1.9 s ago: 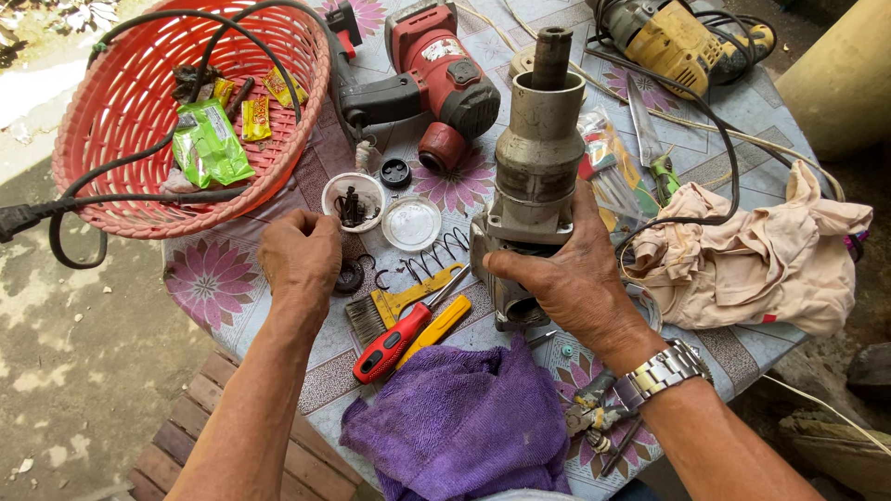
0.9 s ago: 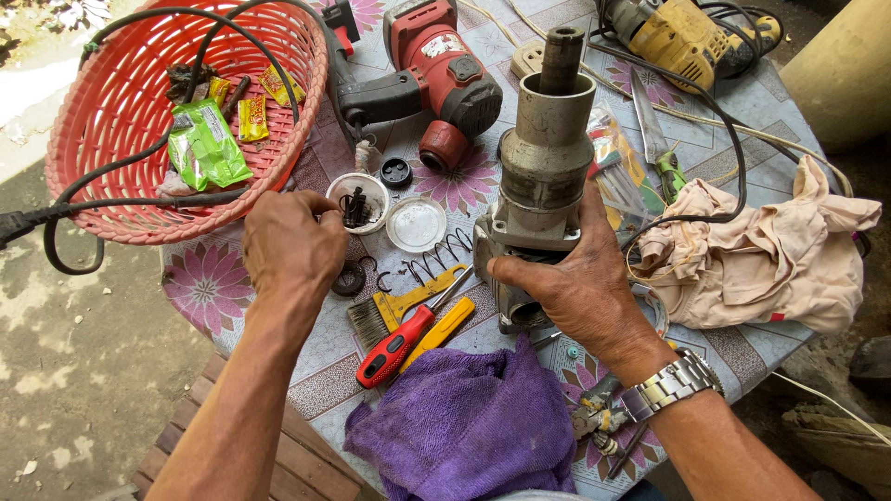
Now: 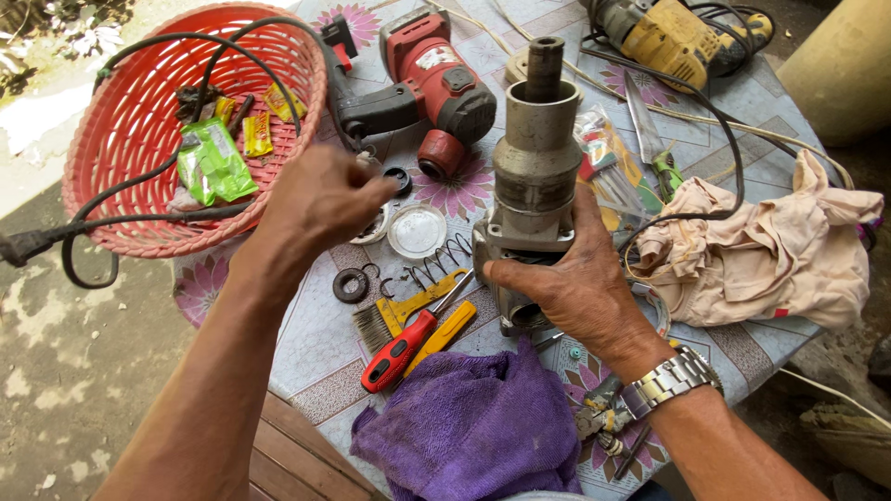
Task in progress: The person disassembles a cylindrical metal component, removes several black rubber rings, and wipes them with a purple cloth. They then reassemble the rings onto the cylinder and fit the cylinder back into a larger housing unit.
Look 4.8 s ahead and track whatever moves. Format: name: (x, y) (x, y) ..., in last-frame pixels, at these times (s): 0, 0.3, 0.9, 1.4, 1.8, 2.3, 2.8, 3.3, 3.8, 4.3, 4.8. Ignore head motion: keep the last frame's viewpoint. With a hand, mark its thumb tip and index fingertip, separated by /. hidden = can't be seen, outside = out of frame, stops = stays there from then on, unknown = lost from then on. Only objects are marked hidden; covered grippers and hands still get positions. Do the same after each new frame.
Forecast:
silver flanged metal cylinder: (536, 167) (522, 149) (488, 80) (496, 80) (472, 29) (469, 46) (440, 102) (425, 129) (437, 180) (443, 204) (414, 217)
metal gearbox housing with black barrel: (518, 283) (518, 277) (514, 233) (518, 235) (519, 236) (522, 237) (561, 279) (602, 322) (619, 336) (650, 354) (557, 334)
left hand: (391, 188)/(375, 200) (546, 126)/(535, 94) (500, 40)/(490, 39) (505, 45)/(497, 52) outside outside/(469, 6) (394, 51)/(447, 63) (414, 113)/(437, 99) (439, 179)/(454, 165) (451, 198)/(469, 192) (405, 208)/(413, 194)
right hand: (488, 272)/(530, 189) (486, 242)/(523, 180) (492, 232)/(525, 165) (492, 233)/(527, 164) (495, 240)/(532, 157) (492, 245)/(532, 166) (537, 259)/(527, 232) (556, 292)/(551, 260) (573, 295)/(587, 272) (610, 321)/(593, 277) (532, 321)/(554, 269)

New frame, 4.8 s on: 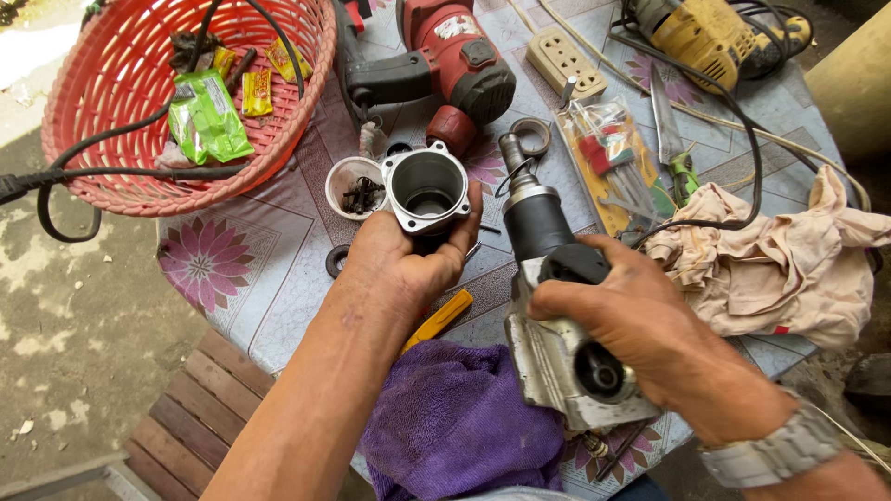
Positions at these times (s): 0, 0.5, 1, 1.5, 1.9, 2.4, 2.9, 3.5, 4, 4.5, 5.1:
silver flanged metal cylinder: (427, 189) (462, 192) (453, 203) (454, 203) (453, 188) (454, 203) (435, 215) (444, 194) (470, 128) (508, 106) (561, 123)
metal gearbox housing with black barrel: (564, 327) (532, 333) (519, 312) stops
large black rubber seal ring: hidden (463, 206) (443, 212) (445, 195) (448, 204) (451, 215) (448, 221) hidden hidden hidden hidden
left hand: (419, 178)/(429, 164) (458, 188)/(467, 168) (428, 191)/(460, 181) (407, 177)/(448, 174) (393, 157)/(436, 161) (437, 192)/(456, 191) (424, 227)/(439, 215) (408, 168)/(452, 168) (400, 115)/(472, 123) (481, 82)/(482, 74) (587, 158)/(533, 110)
right hand: (541, 313)/(567, 258) (479, 285)/(530, 254) (462, 280)/(499, 173) (398, 234)/(465, 234) (398, 213)/(466, 234) (393, 224)/(479, 252) (378, 247)/(473, 252) (404, 284)/(438, 230) (449, 175)/(428, 180) (559, 118)/(492, 111) (639, 147)/(560, 126)

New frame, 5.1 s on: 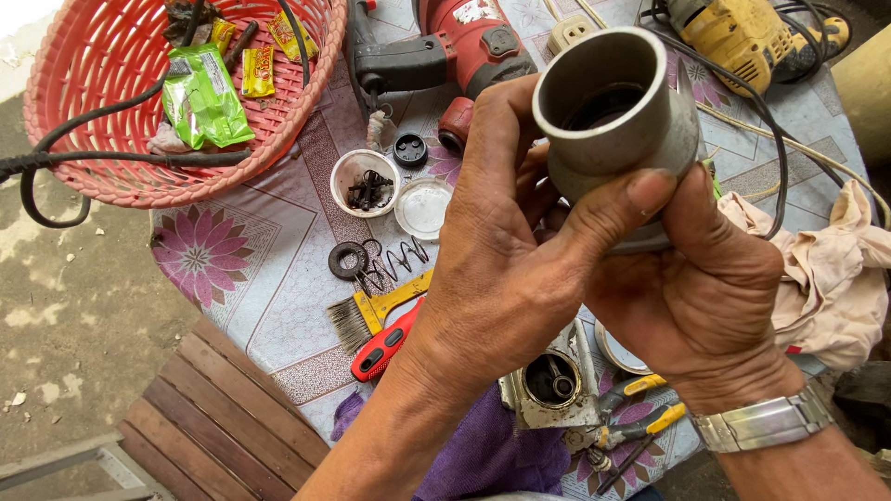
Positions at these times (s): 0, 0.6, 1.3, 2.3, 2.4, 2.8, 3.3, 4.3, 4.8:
silver flanged metal cylinder: (615, 136) (584, 146) (496, 173) (469, 179) (469, 180) (471, 180) stops
large black rubber seal ring: hidden hidden (566, 171) (578, 158) (574, 158) (573, 151) (581, 157) (537, 171) (547, 163)
left hand: (654, 190)/(588, 120) (597, 171)/(556, 125) (431, 156)/(487, 161) (446, 201)/(495, 192) (446, 203)/(495, 192) (447, 200)/(496, 191) (447, 198)/(500, 187) (444, 204)/(491, 197) (444, 198)/(493, 189)
right hand: (704, 171)/(604, 131) (669, 169)/(578, 133) (603, 185)/(559, 168) (619, 168)/(585, 161) (622, 167)/(586, 163) (636, 161)/(583, 161) (651, 162)/(597, 168) (529, 220)/(538, 189) (536, 209)/(546, 173)

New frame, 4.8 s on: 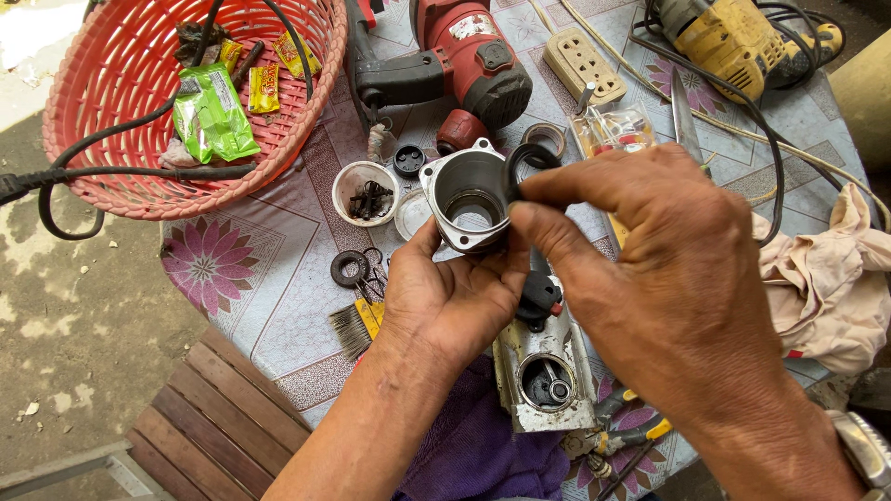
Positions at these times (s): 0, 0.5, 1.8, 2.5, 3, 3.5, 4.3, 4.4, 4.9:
silver flanged metal cylinder: (473, 196) (474, 194) (486, 196) (491, 197) (495, 197) (499, 212) (507, 211) (507, 214) (495, 211)
large black rubber seal ring: (533, 175) (552, 146) (565, 186) (536, 193) (529, 184) (506, 215) (522, 214) (525, 214) (498, 216)
left hand: (443, 212)/(489, 202) (445, 209)/(498, 199) (448, 204)/(501, 199) (452, 204)/(514, 200) (456, 201)/(519, 195) (458, 204)/(511, 200) (456, 195)/(513, 185) (457, 191)/(516, 184) (448, 191)/(503, 189)
right hand: (525, 219)/(533, 185) (589, 140)/(560, 143) (605, 158)/(600, 156) (578, 160)/(577, 163) (570, 155)/(575, 164) (538, 190)/(551, 189) (550, 206)/(563, 199) (546, 206)/(556, 199) (517, 202)/(523, 200)

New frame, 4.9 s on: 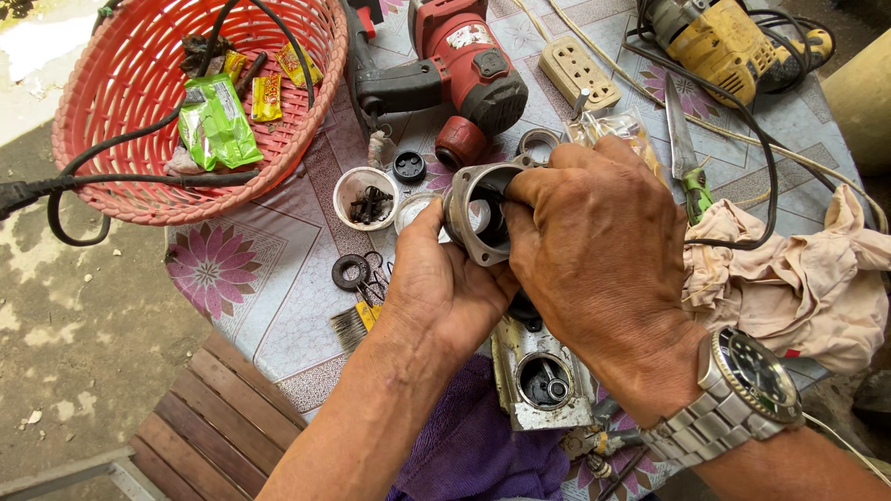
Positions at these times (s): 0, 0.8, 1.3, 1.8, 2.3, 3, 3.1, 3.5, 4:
silver flanged metal cylinder: (490, 213) (472, 194) (485, 204) (476, 204) (478, 199) (497, 207) (496, 209) (480, 202) (469, 195)
large black rubber seal ring: (491, 216) (466, 208) (478, 211) (470, 218) (470, 210) (471, 204) (471, 203) (472, 198) (461, 200)
left hand: (445, 194)/(498, 191) (442, 200)/(490, 191) (446, 194)/(500, 195) (454, 213)/(504, 215) (442, 203)/(497, 201) (439, 200)/(509, 214) (436, 201)/(504, 214) (425, 198)/(493, 212) (430, 202)/(481, 210)
right hand: (510, 202)/(516, 201) (464, 329)/(490, 208) (527, 296)/(511, 253) (516, 295)/(503, 264) (470, 287)/(471, 212) (462, 283)/(488, 238) (463, 284)/(486, 243) (449, 278)/(475, 240) (441, 284)/(470, 249)

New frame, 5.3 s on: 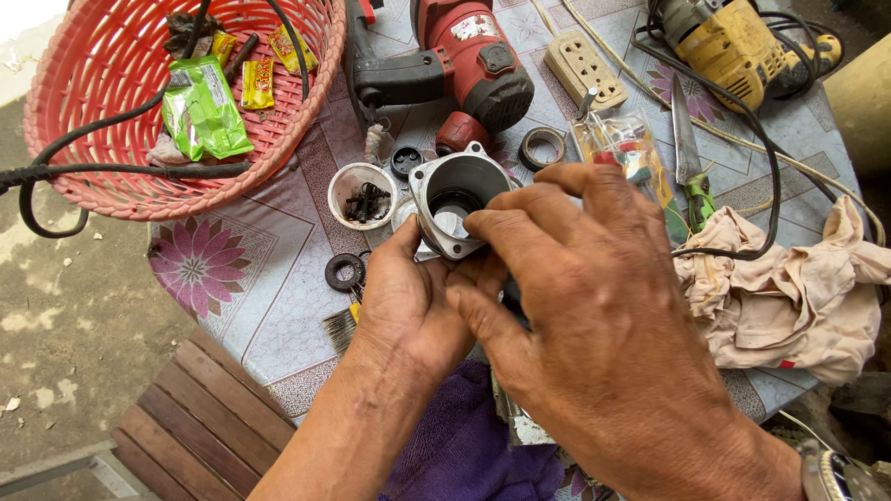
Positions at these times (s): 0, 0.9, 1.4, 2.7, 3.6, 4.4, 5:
silver flanged metal cylinder: (465, 202) (489, 206) (491, 183) (498, 214) (484, 209) (493, 203) (486, 180)
large black rubber seal ring: (455, 216) (481, 207) (483, 192) (487, 215) (473, 218) (491, 218) (551, 164)
left hand: (417, 212)/(474, 208) (437, 201)/(502, 215) (449, 183)/(494, 202) (452, 206)/(530, 229) (436, 210)/(495, 218) (438, 200)/(509, 213) (421, 173)/(494, 183)
right hand: (461, 297)/(479, 219) (475, 293)/(494, 257) (458, 288)/(493, 258) (484, 298)/(506, 281) (455, 286)/(504, 279) (449, 277)/(485, 250) (620, 145)/(598, 136)

